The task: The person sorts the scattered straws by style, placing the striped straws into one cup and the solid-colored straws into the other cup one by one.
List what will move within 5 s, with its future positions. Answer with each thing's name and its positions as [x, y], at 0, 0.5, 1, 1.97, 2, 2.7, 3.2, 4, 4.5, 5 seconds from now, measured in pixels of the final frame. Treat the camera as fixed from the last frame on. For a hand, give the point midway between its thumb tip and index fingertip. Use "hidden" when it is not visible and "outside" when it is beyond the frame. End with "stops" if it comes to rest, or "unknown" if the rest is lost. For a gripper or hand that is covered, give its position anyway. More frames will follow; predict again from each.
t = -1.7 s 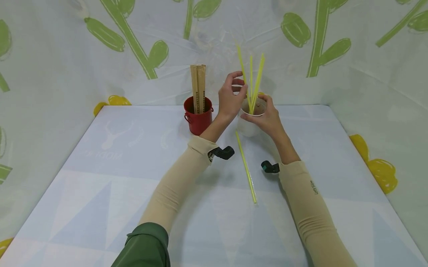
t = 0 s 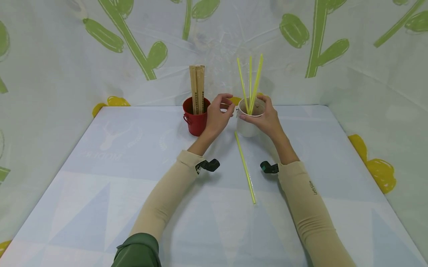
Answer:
yellow wrapped straw: [245, 168] [245, 168] [245, 168] [245, 168] [245, 168] [244, 169] [234, 173] [227, 170] stops
left hand: [232, 100] [231, 105] [230, 114] [241, 134] [241, 134] [240, 146] [234, 155] [233, 149] [232, 151] [232, 154]

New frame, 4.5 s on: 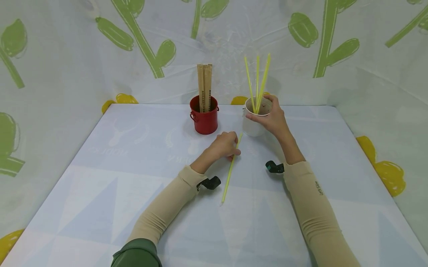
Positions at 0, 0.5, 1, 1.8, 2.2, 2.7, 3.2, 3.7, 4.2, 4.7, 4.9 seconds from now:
yellow wrapped straw: [231, 167] [230, 167] [231, 164] [234, 157] [230, 161] [241, 141] [241, 126] [246, 95] [252, 63] [255, 83] [256, 89]
left hand: [238, 149] [238, 152] [243, 152] [243, 146] [241, 149] [245, 126] [240, 111] [245, 85] [252, 57] [254, 78] [255, 83]

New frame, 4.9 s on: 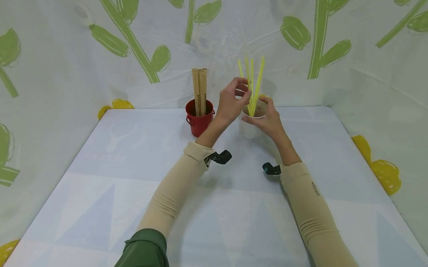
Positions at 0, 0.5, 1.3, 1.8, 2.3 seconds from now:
yellow wrapped straw: [246, 93] [239, 98] stops

